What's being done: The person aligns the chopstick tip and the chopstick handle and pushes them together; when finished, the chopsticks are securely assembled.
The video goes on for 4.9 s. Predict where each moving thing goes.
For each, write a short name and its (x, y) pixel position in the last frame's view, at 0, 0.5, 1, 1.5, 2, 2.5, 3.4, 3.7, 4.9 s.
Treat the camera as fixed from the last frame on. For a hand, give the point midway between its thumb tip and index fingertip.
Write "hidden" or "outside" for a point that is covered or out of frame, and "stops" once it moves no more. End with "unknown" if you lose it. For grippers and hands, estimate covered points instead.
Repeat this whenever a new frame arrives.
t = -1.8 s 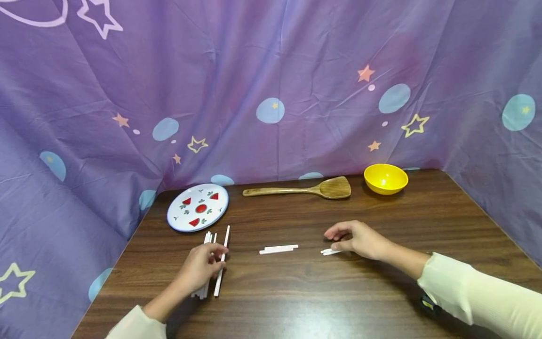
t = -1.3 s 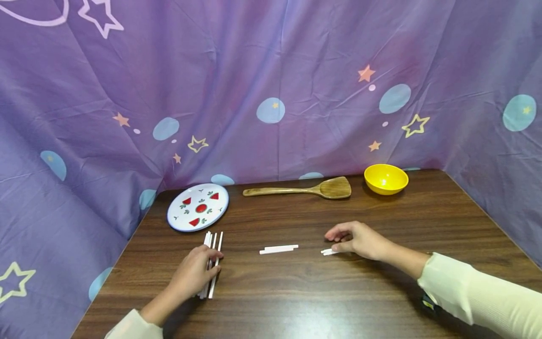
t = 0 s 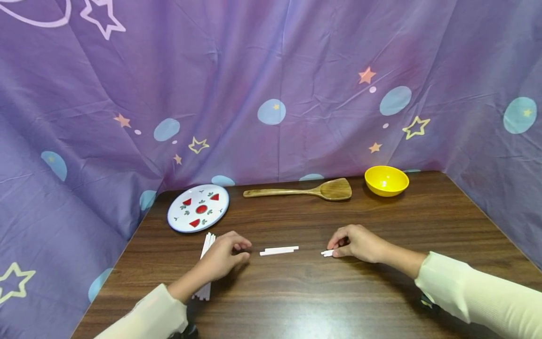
white chopstick handle: (282, 248) (282, 248) (283, 247) (284, 248) (287, 235) (290, 220) stops
white chopstick tip: (329, 251) (329, 251) (328, 250) (328, 249) (325, 233) (320, 219) (317, 215) (317, 214) (312, 216)
left hand: (258, 248) (289, 242) (291, 247) (291, 248) (296, 233) (304, 220) (307, 215) stops
right hand: (337, 251) (338, 250) (337, 249) (337, 247) (330, 232) (320, 218) stops

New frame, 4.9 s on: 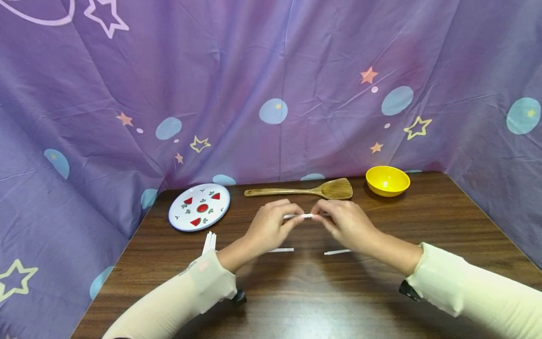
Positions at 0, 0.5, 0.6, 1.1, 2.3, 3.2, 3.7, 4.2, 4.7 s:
white chopstick handle: (292, 217) (292, 217) (292, 217) (295, 218) (274, 262) (219, 281) (215, 281) (214, 282) (213, 287)
white chopstick tip: (313, 216) (310, 216) (309, 216) (323, 210) (282, 220) (226, 243) (221, 246) stops
left hand: (311, 217) (312, 218) (312, 217) (304, 219) (290, 240) (237, 259) (233, 259) (233, 259) (263, 248)
right hand: (319, 216) (318, 216) (317, 216) (319, 210) (317, 215) (337, 247) (338, 249) stops

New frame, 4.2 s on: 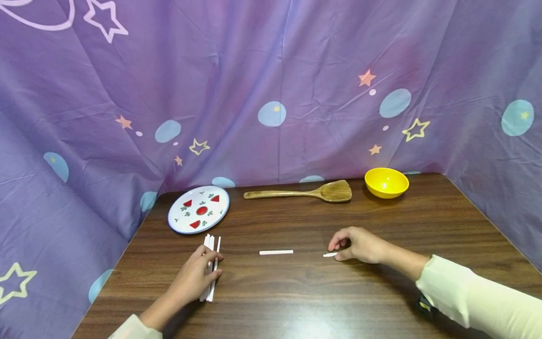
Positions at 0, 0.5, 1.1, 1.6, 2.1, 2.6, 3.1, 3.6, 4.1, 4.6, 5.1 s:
white chopstick handle: (276, 252) (276, 252) (276, 252) (285, 253) (285, 247) (290, 233) (289, 219) stops
white chopstick tip: (332, 254) (332, 254) (332, 254) (332, 254) (331, 250) (323, 232) (313, 219) (312, 218) stops
left hand: (232, 262) (262, 250) (292, 246) (293, 252) (294, 246) (299, 232) (303, 219) stops
right hand: (338, 253) (338, 254) (339, 253) (338, 253) (337, 249) (329, 232) (316, 219) stops

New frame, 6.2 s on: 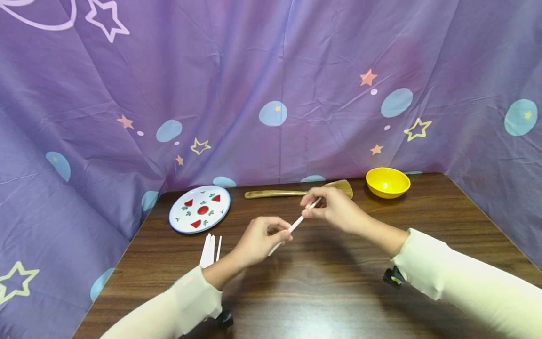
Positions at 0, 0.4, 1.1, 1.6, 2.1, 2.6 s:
white chopstick handle: (281, 242) (287, 251) (240, 268) (217, 281) stops
white chopstick tip: (308, 210) (294, 209) (246, 232) (222, 247) stops
left hand: (300, 231) (298, 235) (252, 266) (231, 279) (227, 278) unknown
right hand: (309, 209) (300, 199) (254, 220) (230, 238) (226, 237) unknown

